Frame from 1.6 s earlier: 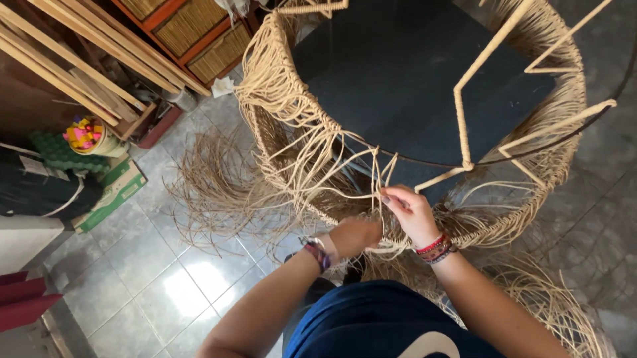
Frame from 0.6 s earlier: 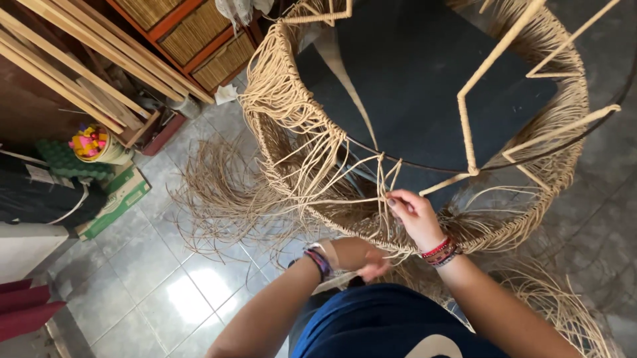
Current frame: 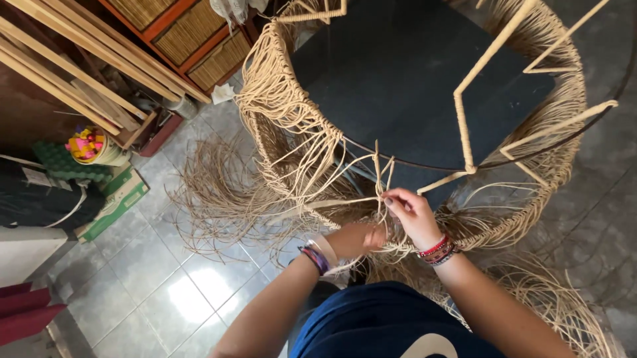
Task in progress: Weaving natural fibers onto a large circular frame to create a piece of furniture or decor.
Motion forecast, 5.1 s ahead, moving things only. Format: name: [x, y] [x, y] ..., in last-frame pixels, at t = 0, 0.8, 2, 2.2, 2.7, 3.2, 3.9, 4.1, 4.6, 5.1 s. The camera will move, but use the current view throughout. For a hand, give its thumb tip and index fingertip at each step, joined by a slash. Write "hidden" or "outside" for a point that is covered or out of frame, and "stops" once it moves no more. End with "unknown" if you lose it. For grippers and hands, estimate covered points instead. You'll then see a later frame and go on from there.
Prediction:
tan fiber strand: [379, 199] [389, 182] [380, 184] [376, 185] [327, 181] [334, 177] hidden hidden hidden hidden
left hand: [381, 240]/[368, 245] [350, 137]/[356, 161] [352, 206]/[353, 231] [345, 209]/[362, 220] [304, 235]/[311, 234] [266, 216]/[257, 221] outside outside outside outside
right hand: [386, 201]/[382, 195] [399, 198]/[393, 188] [387, 227]/[389, 228] [393, 170]/[401, 167] [350, 145]/[349, 147] [365, 164]/[370, 142] outside outside outside outside

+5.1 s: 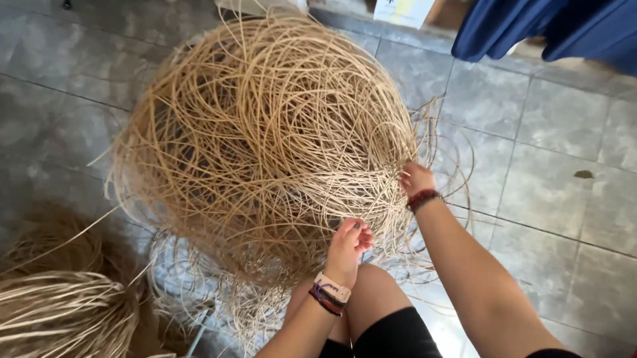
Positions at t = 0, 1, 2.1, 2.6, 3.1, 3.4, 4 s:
tan fiber strand: [408, 174] outside outside outside outside outside outside
left hand: [359, 224]/[366, 225] [402, 193]/[432, 197] outside unknown
right hand: [404, 164]/[404, 164] outside outside outside outside outside outside

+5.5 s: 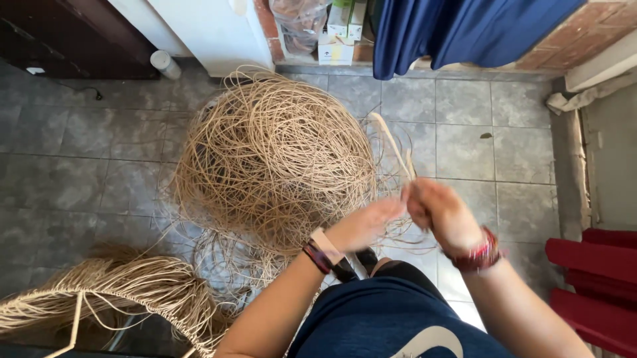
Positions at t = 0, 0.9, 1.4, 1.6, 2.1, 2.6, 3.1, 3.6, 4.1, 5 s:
tan fiber strand: [396, 154] [370, 151] [366, 168] [344, 188] [380, 196] [389, 199] [397, 203] [416, 205] [434, 243] outside
left hand: [382, 218]/[400, 208] [369, 175]/[373, 198] [363, 158]/[378, 146] [302, 133]/[332, 135] [355, 172]/[371, 172] [395, 205]/[416, 196] [334, 180]/[350, 190] [353, 223]/[353, 224] [425, 261]/[416, 255] outside
right hand: [417, 189]/[406, 198] [409, 204]/[393, 212] [404, 216]/[394, 217] [411, 221]/[401, 225] [406, 203]/[391, 213] [398, 218]/[387, 241] [456, 222]/[447, 227] [480, 212]/[472, 216] [447, 239]/[444, 242] outside/[388, 350]

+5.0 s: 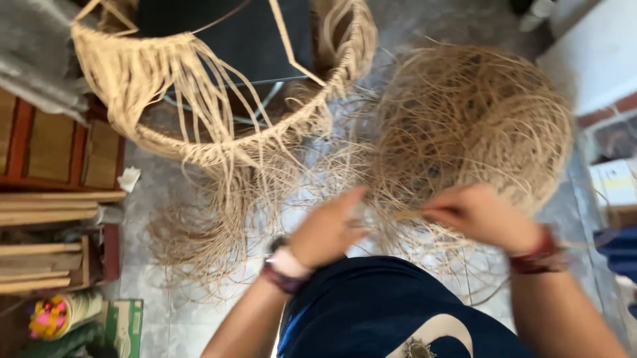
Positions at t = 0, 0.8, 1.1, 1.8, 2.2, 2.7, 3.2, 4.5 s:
tan fiber strand: [398, 214] [273, 141] [270, 130] [260, 72] [256, 64] [216, 9] [255, 41] [250, 42]
left hand: [367, 230]/[362, 188] [218, 174]/[222, 181] [262, 144]/[258, 135] [236, 92]/[241, 90] [223, 77]/[230, 73] [256, 49]/[245, 32] [272, 67]/[274, 64] [265, 65]/[272, 73]
right hand: [427, 218]/[426, 217] [323, 121]/[323, 125] [280, 133]/[285, 133] [293, 52]/[278, 60] [294, 49]/[288, 57] [233, 3]/[226, 1] [258, 43]/[247, 38] [256, 43]/[252, 45]

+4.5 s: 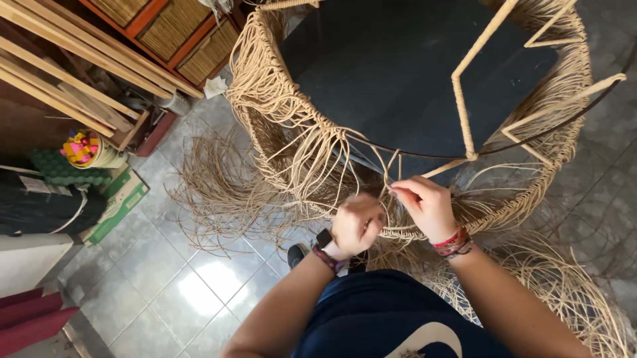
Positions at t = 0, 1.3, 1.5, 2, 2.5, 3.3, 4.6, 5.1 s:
tan fiber strand: [389, 179] [390, 186] [387, 188] [387, 193] [384, 196] [386, 188] [379, 183] [375, 184]
left hand: [380, 214]/[379, 223] [398, 217]/[401, 213] [386, 244]/[388, 240] [386, 235]/[384, 251] [395, 243]/[394, 260] [391, 241]/[384, 250] [377, 253]/[369, 265] [384, 231]/[381, 222]
right hand: [392, 189]/[388, 187] [394, 187]/[389, 183] [391, 185]/[387, 182] [393, 189]/[388, 183] [390, 189]/[383, 184] [387, 189]/[382, 183] [385, 189]/[379, 184] [382, 186]/[373, 180]

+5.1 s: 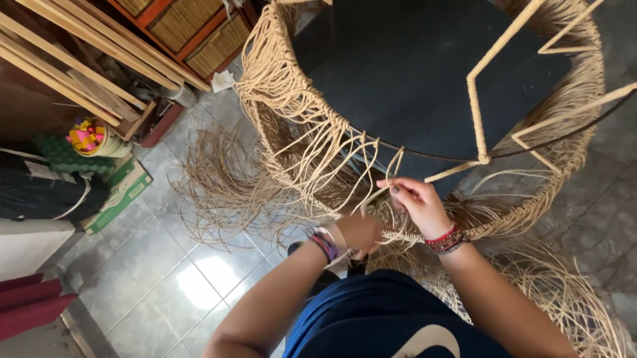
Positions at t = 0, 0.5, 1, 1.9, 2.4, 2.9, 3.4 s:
tan fiber strand: [385, 185] [394, 165] [404, 170] [389, 173] [351, 178] [342, 171] hidden
left hand: [390, 233]/[387, 224] [359, 154]/[375, 164] [365, 102]/[365, 122] [355, 191]/[362, 218] [308, 222]/[316, 227] [247, 213]/[255, 224] [366, 240]/[372, 238]
right hand: [391, 188]/[383, 181] [400, 185]/[401, 179] [408, 199]/[406, 195] [379, 230]/[375, 238] [379, 152]/[378, 147] [366, 158]/[373, 131] [400, 317]/[423, 299]

